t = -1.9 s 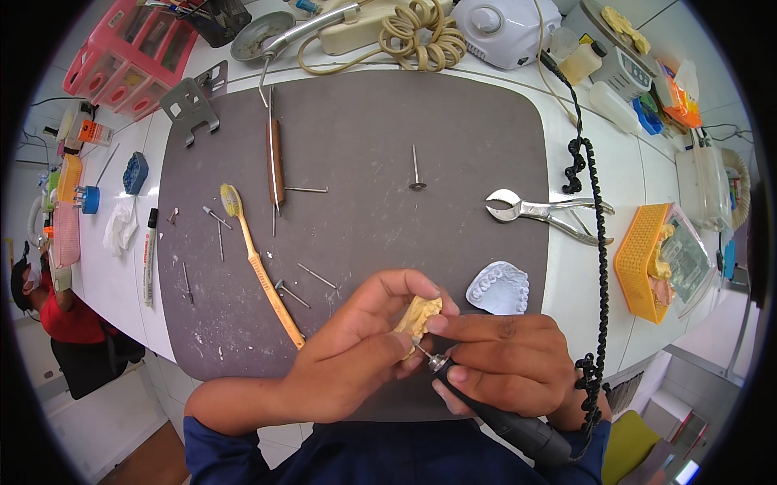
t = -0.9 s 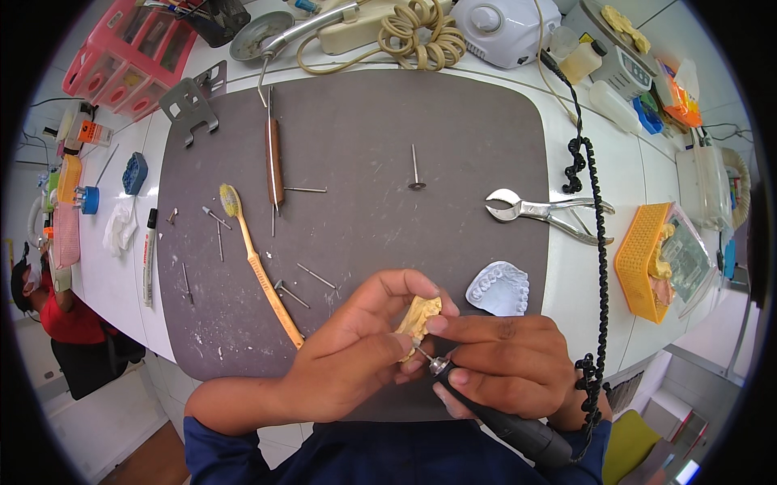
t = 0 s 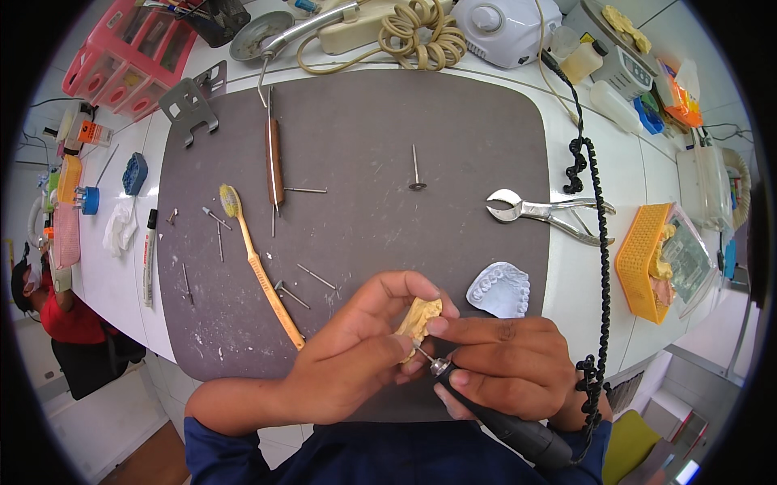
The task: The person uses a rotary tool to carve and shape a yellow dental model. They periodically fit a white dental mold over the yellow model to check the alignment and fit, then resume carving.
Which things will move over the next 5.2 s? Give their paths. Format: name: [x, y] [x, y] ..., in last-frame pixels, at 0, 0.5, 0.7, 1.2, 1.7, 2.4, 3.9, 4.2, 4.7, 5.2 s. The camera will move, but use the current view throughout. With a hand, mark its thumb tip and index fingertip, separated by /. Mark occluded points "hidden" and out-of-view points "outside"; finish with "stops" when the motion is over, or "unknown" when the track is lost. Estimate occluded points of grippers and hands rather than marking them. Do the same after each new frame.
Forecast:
yellow dental model: [418, 323] [418, 323] [418, 323] [417, 325] [418, 341] [417, 332] [434, 312] [427, 314] [430, 328] [427, 329]
black rotary handpiece: [504, 421] [504, 420] [504, 420] [509, 420] [508, 431] [503, 428] [511, 370] [559, 400] [521, 422] [514, 420]
right hand: [435, 388]/[462, 378] [438, 386]/[460, 376] [442, 379]/[460, 375] [441, 389]/[473, 380] [442, 402]/[470, 394] [440, 392]/[463, 387] [465, 348]/[460, 335] [470, 377]/[477, 371] [458, 381]/[477, 381] [453, 378]/[472, 378]

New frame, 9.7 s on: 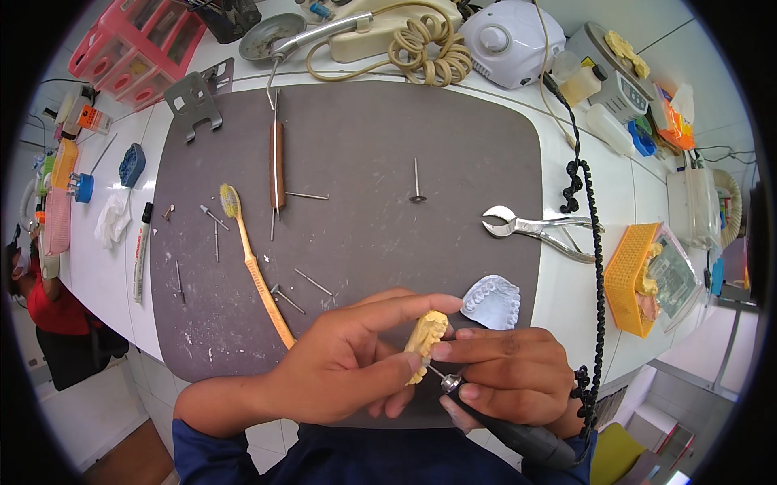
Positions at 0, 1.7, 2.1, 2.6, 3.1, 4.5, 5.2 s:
left hand: [416, 361]/[447, 305] [419, 366]/[447, 311] [421, 367]/[447, 312] [423, 367]/[448, 312] [418, 368]/[450, 313] [418, 369]/[448, 320] [419, 371]/[447, 321]

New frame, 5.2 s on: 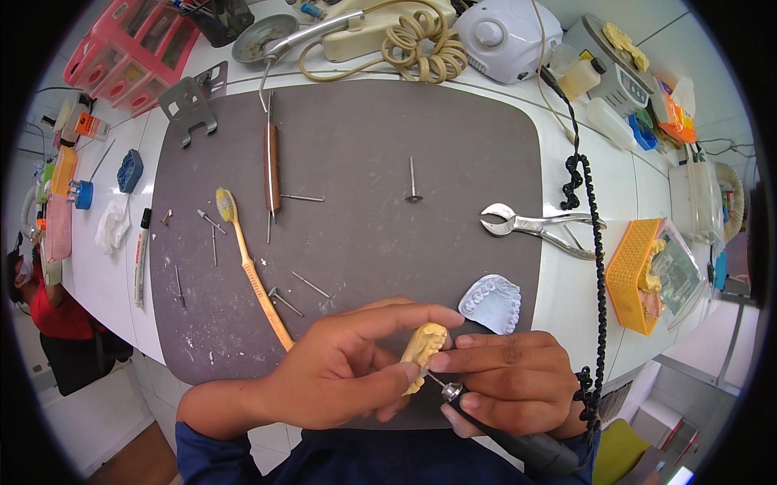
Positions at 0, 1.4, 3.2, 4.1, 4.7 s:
right hand: [451, 400]/[465, 396] [449, 398]/[466, 395] [446, 399]/[468, 396] [449, 399]/[466, 397] [438, 411]/[470, 400]

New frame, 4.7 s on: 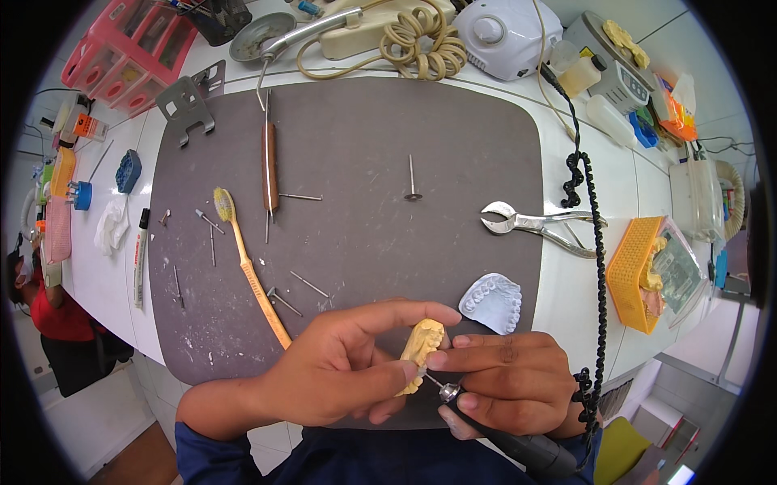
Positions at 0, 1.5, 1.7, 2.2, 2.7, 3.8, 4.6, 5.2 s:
yellow dental model: [419, 352] [421, 357] [422, 367] [421, 370] [419, 364] [419, 357] stops
left hand: [417, 374]/[442, 321] [414, 376]/[447, 316] [409, 389]/[451, 330] [408, 389]/[452, 332] [411, 386]/[447, 328] [415, 376]/[442, 325] stops
right hand: [438, 412]/[470, 401] [447, 407]/[471, 405] [444, 419]/[478, 416] [442, 422]/[473, 419] [449, 411]/[465, 411] [439, 414]/[468, 406] [443, 417]/[474, 406] [449, 404]/[466, 403]

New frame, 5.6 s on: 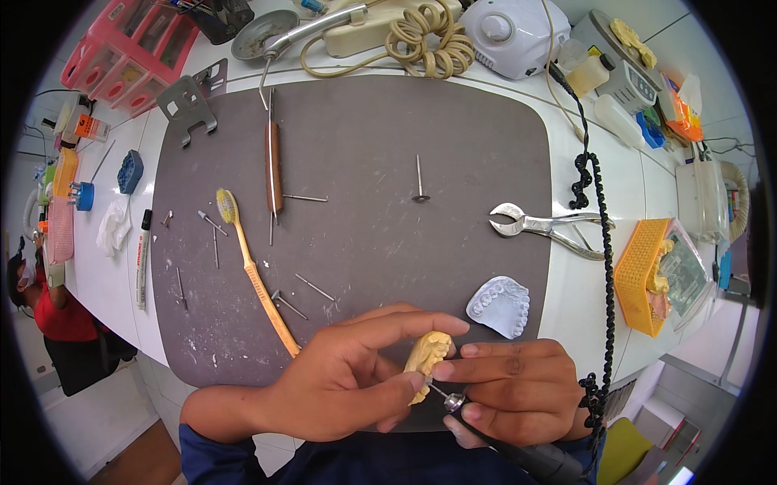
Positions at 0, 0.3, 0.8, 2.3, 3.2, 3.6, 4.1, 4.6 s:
right hand: [455, 411]/[471, 409] [449, 425]/[483, 415] [453, 415]/[475, 412] [446, 425]/[476, 415] stops

